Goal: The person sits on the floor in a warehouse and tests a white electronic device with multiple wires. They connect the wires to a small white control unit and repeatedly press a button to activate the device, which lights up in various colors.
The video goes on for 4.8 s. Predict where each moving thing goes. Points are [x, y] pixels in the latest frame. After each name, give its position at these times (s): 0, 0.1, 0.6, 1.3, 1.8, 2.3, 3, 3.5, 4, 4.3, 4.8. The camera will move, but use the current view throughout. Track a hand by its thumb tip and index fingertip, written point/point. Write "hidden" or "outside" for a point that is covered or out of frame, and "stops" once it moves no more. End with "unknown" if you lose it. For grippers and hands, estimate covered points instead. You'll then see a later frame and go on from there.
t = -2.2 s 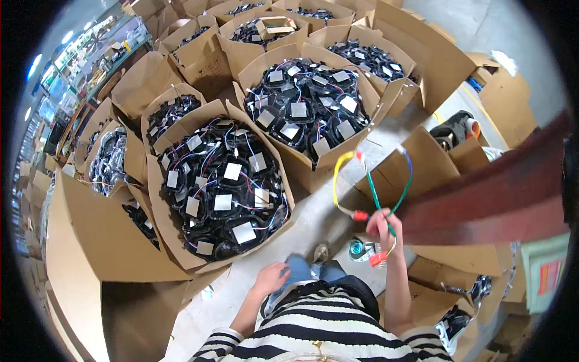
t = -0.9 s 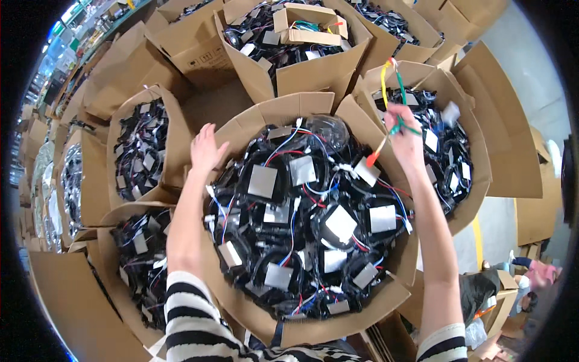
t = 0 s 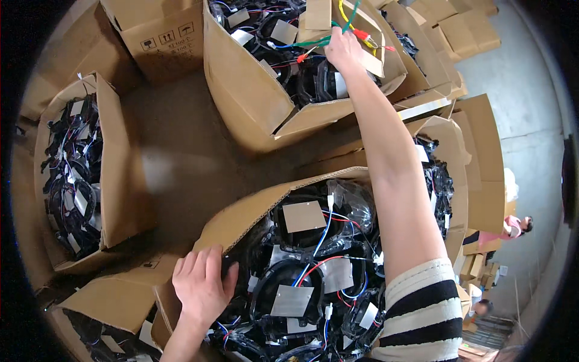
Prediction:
green and yellow wire harness: [339, 32] [340, 32] [447, 31] hidden hidden hidden hidden hidden hidden hidden hidden
small cardboard box of cables: [339, 23] [341, 25] [348, 11] outside outside outside outside outside hidden hidden hidden
left hand: [228, 267]/[219, 249] [230, 267]/[219, 249] [230, 253]/[218, 244] unknown
right hand: [328, 42]/[336, 35] [331, 42]/[337, 39] [448, 21]/[440, 11] unknown

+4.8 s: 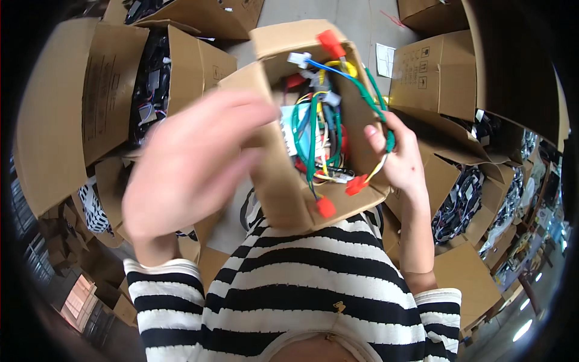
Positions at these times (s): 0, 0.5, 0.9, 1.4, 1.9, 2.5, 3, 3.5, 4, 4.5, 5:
green and yellow wire harness: [383, 118] outside outside hidden hidden hidden hidden hidden hidden hidden hidden
small cardboard box of cables: [312, 131] outside outside hidden hidden hidden hidden hidden hidden hidden hidden
green cable with red and white connectors: [312, 145] outside outside hidden hidden hidden hidden hidden hidden hidden hidden
left hand: [250, 140]/[263, 107] [268, 107]/[274, 112] outside unknown
right hand: [368, 131]/[371, 117] outside outside unknown

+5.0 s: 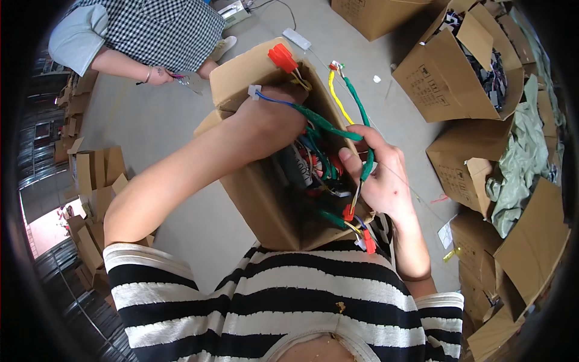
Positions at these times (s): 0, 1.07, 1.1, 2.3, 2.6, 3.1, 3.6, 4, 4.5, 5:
green and yellow wire harness: [362, 136] [345, 129] [346, 129] [349, 123] [345, 120] [335, 102] [334, 54] [360, 9] outside outside
small cardboard box of cables: [289, 154] [277, 155] [277, 156] [275, 149] [278, 145] [270, 125] [274, 83] [309, 31] outside outside
green cable with red and white connectors: [333, 219] [311, 224] [311, 224] [299, 205] [296, 200] [282, 172] [296, 124] [335, 58] [336, 21] outside
short green cable with red and black connectors: hidden hidden hidden [273, 149] [203, 132] [272, 115] [295, 70] outside [285, 6] outside
left hand: [292, 121]/[292, 124] [282, 121]/[281, 117] [285, 121]/[284, 117] [239, 104]/[282, 121] [148, 91]/[180, 87] [131, 66]/[154, 52] [284, 80]/[291, 69] outside [306, 1]/[290, 9] outside
right hand: [343, 154]/[353, 135] [328, 149]/[336, 129] [329, 150]/[337, 130] [332, 142]/[338, 121] [330, 137]/[339, 120] [319, 118]/[328, 105] [321, 68]/[328, 59] [352, 17]/[353, 14] outside outside

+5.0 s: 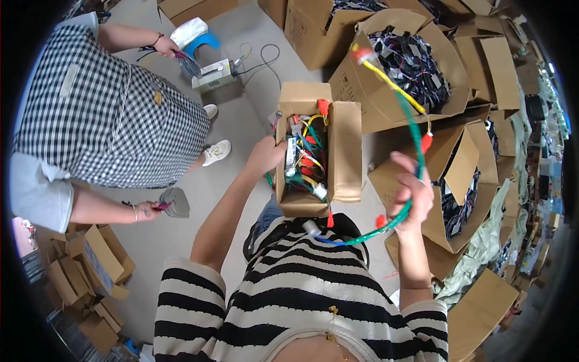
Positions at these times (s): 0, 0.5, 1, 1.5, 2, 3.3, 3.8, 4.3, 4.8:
green and yellow wire harness: [419, 158] [302, 98] [309, 66] [275, 53] [329, 37] [288, 10] [298, 4] [292, 57] [298, 68]
small cardboard box of cables: [312, 152] [327, 99] [334, 48] [329, 38] [324, 20] outside outside [278, 45] [276, 78]
short green cable with red and black connectors: [271, 158] [286, 117] [305, 70] [265, 56] [246, 61] outside outside outside [265, 25]
left hand: [286, 143]/[282, 148] [301, 96]/[295, 104] [313, 61]/[310, 67] [264, 52]/[266, 54] [250, 59]/[248, 63] outside outside outside [265, 26]/[263, 29]
right hand: [392, 184]/[400, 181] [334, 121]/[318, 106] [346, 68]/[352, 66] [349, 50]/[352, 57] [342, 26]/[343, 31] [303, 10]/[307, 15] [272, 12]/[271, 17] [265, 63]/[264, 67] [266, 91]/[263, 96]

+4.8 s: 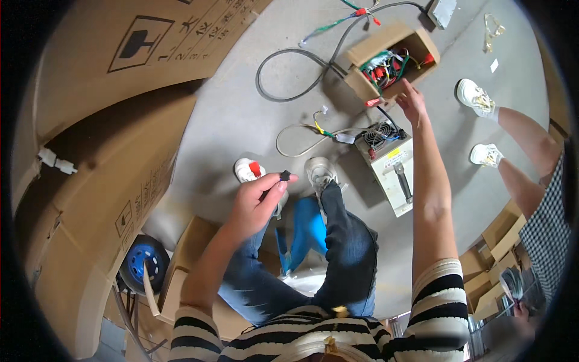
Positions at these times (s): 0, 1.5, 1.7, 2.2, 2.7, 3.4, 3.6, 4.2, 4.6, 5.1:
small cardboard box of cables: [391, 65] [398, 82] stops
short green cable with red and black connectors: [270, 186] outside outside outside outside [280, 361] outside outside outside outside
left hand: [277, 184]/[287, 183] outside outside outside/[289, 361] outside outside outside outside outside outside
right hand: [405, 81]/[403, 86] outside outside [296, 357]/[292, 358] [313, 359]/[313, 351] outside outside outside outside outside

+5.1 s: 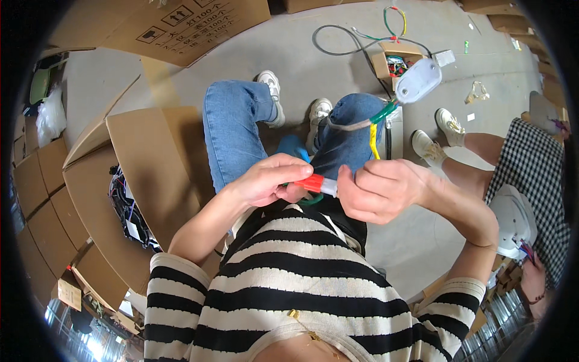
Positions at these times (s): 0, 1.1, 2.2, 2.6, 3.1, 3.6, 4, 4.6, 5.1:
short green cable with red and black connectors: [310, 199] [311, 165] [315, 177] [298, 166] [278, 160] [356, 195] [386, 243] [367, 248] [406, 253]
white control unit with cable: [419, 81] [404, 146] [398, 187] [342, 119] [371, 178] [408, 188] [420, 209] [399, 231] [427, 251]
left hand: [309, 167]/[293, 190] [324, 172]/[311, 180] [302, 202]/[290, 212] [307, 242]/[309, 229] [285, 231]/[289, 226] [344, 233]/[347, 226] [390, 209]/[406, 195] [377, 217]/[389, 217] [409, 249]/[425, 244]
right hand: [353, 194]/[353, 184] [340, 193]/[336, 182] [367, 187]/[357, 169] [364, 131]/[359, 101] [383, 179]/[355, 167] [431, 193]/[399, 165] [421, 214]/[415, 193] [398, 239]/[400, 210] [429, 256]/[430, 231]

